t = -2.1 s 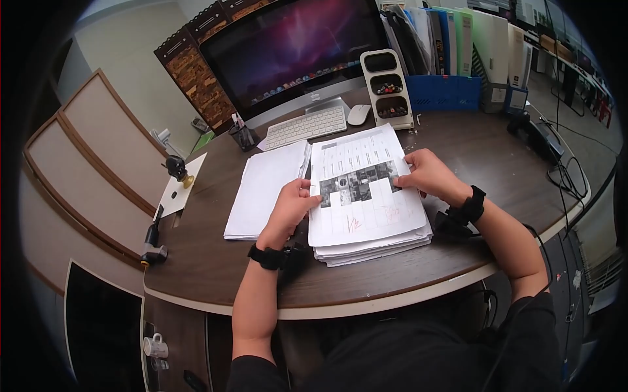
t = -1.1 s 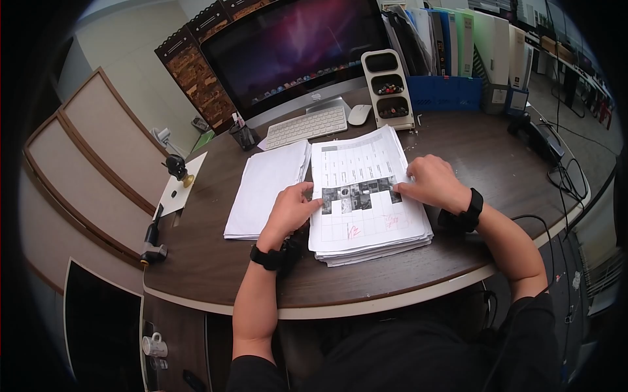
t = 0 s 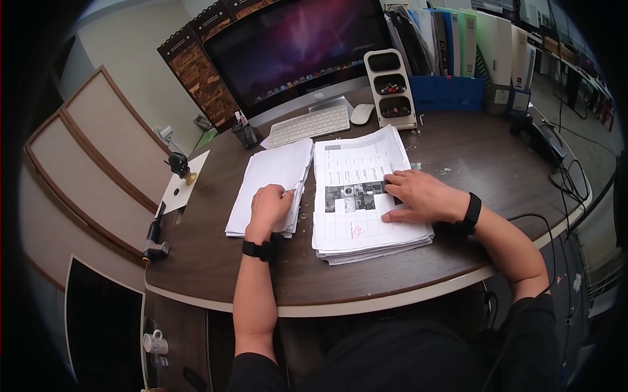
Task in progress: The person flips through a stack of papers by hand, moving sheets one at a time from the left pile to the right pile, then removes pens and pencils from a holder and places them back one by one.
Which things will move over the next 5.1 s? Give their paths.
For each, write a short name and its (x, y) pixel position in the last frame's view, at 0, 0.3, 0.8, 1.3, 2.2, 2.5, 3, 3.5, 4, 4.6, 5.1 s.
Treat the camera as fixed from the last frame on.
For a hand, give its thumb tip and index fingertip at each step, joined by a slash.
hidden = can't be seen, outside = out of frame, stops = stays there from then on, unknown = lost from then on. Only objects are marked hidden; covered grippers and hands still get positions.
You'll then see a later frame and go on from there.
printed table sheet with yellow highlight: (272, 180) (272, 179) (273, 178) (270, 108) (364, 187) stops
left hand: (291, 193)/(283, 198) (295, 194)/(284, 197) (293, 195)/(285, 200) (257, 162)/(255, 159) (328, 204)/(325, 200) (326, 208)/(317, 210) (327, 194)/(309, 195) unknown
right hand: (387, 217)/(396, 194) (388, 217)/(398, 195) (389, 215)/(397, 194) (388, 209)/(390, 181) (404, 176)/(402, 159) (401, 177)/(400, 162) (393, 185)/(402, 167) (386, 225)/(389, 183) unknown

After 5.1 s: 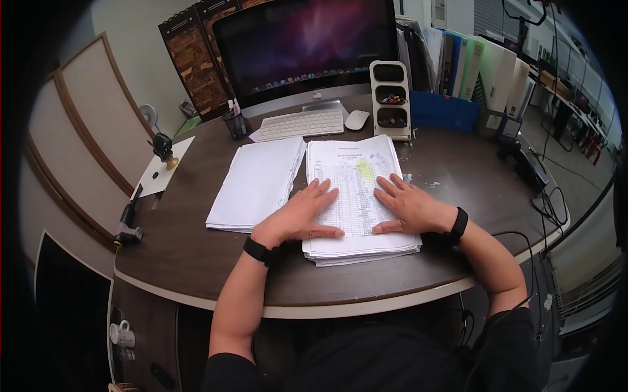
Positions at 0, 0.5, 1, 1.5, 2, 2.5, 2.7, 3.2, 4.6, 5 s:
sheet with scattered blue scribbles: (256, 181) (258, 178) (274, 140) (341, 156) (355, 191) stops
left hand: (339, 239)/(333, 193) (289, 199)/(274, 199) (260, 170)/(258, 168) (300, 182)/(309, 169) (312, 208)/(319, 203) (316, 206)/(319, 201) (316, 205)/(319, 202) (318, 206)/(320, 201) (285, 197)/(270, 199) (292, 200)/(275, 202)

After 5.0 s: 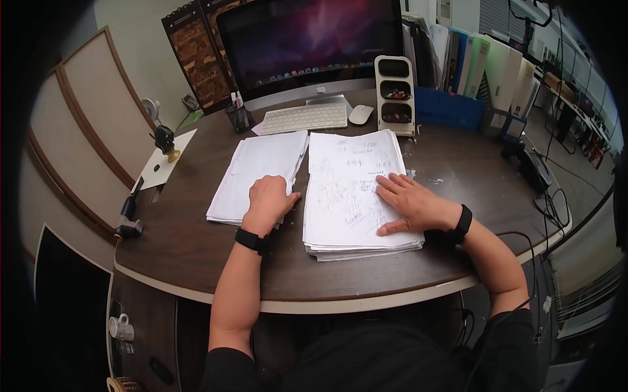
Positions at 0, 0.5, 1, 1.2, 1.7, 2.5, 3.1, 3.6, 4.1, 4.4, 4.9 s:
creased sheet with lines of handwritten notes: (258, 171) (259, 169) (270, 164) (279, 91) (350, 146) (358, 184) stops
left hand: (294, 193)/(277, 196) (283, 179)/(271, 190) (261, 174)/(258, 176) (256, 151)/(255, 142) (302, 169)/(305, 156) (331, 202)/(321, 194) (331, 202)/(322, 195) (319, 201)/(309, 200) (304, 181)/(292, 187) (292, 190)/(275, 191) (283, 185)/(273, 190)

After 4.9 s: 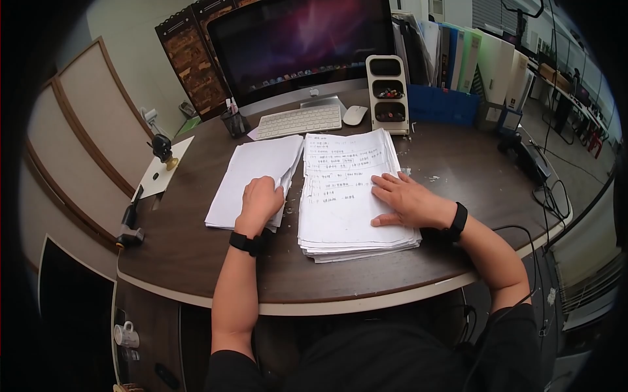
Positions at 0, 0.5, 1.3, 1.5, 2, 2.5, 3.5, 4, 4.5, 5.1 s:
printed text sheet with blue pen mark: (256, 173) (261, 168) (262, 169) (269, 147) (325, 126) (354, 181) (352, 182) (352, 188) stops
left hand: (279, 189)/(269, 194) (266, 183)/(263, 185) (265, 180)/(262, 188) (254, 176)/(251, 174) (278, 160)/(276, 131) (306, 201)/(320, 190) (301, 209)/(319, 201) (306, 209)/(319, 198) (309, 201)/(302, 178) (322, 204)/(306, 175)

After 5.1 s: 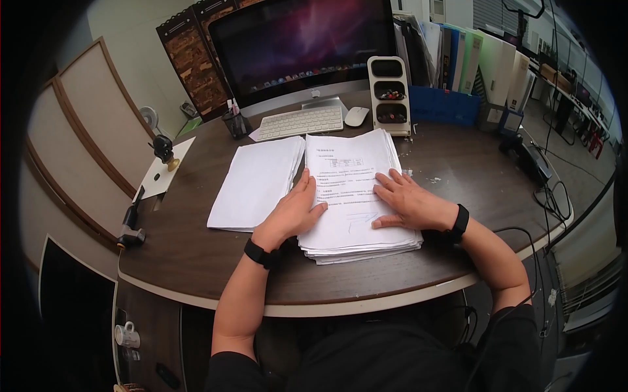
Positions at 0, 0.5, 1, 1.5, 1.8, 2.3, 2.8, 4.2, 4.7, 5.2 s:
nearly blank white sheet with small mark: (256, 181) (256, 181) (256, 181) (256, 181) (257, 175) (265, 170) (328, 118) (353, 188) stops
left hand: (324, 206)/(308, 177) (327, 206)/(308, 176) (330, 209)/(314, 180) (289, 202)/(273, 203) (285, 194)/(268, 198) (269, 181)/(263, 185) (272, 161)/(270, 135) (310, 207)/(316, 197) (306, 203)/(302, 198) (271, 181)/(261, 183)
right hand: (375, 226)/(379, 188) (377, 225)/(389, 191) (377, 227)/(393, 194) (376, 228)/(392, 195) (378, 226)/(393, 194) (376, 228)/(392, 195) (377, 229)/(384, 192) (380, 210)/(384, 181) (377, 225)/(381, 191) (377, 225)/(381, 192)

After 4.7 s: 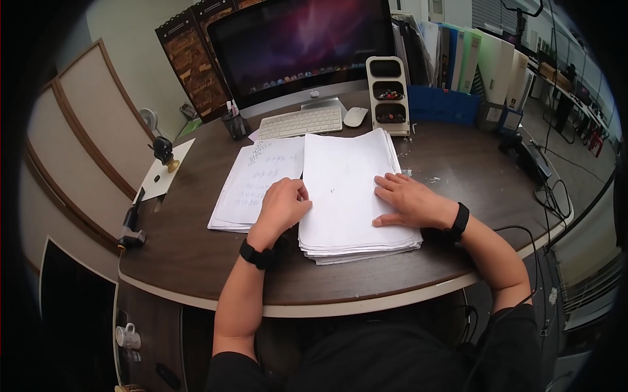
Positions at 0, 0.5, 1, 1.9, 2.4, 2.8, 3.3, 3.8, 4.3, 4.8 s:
sheet with blue handwriting on both sides: (254, 181) (254, 181) (259, 176) (271, 106) (350, 187) stops
left hand: (305, 203)/(302, 199) (270, 181)/(261, 184) (289, 193)/(278, 197) (259, 154)/(232, 130) (315, 196)/(311, 189) (320, 206)/(316, 194) (320, 211)/(317, 197) (314, 213)/(312, 203) (306, 214)/(305, 207) (334, 219)/(307, 183)
right hand: (377, 225)/(381, 191) (377, 225)/(381, 192) (377, 225)/(381, 192) (377, 225)/(381, 193) (386, 217)/(373, 193) (387, 216)/(375, 193) (391, 184)/(393, 168) (377, 224)/(381, 188) (380, 233)/(383, 188) (380, 236)/(378, 188)

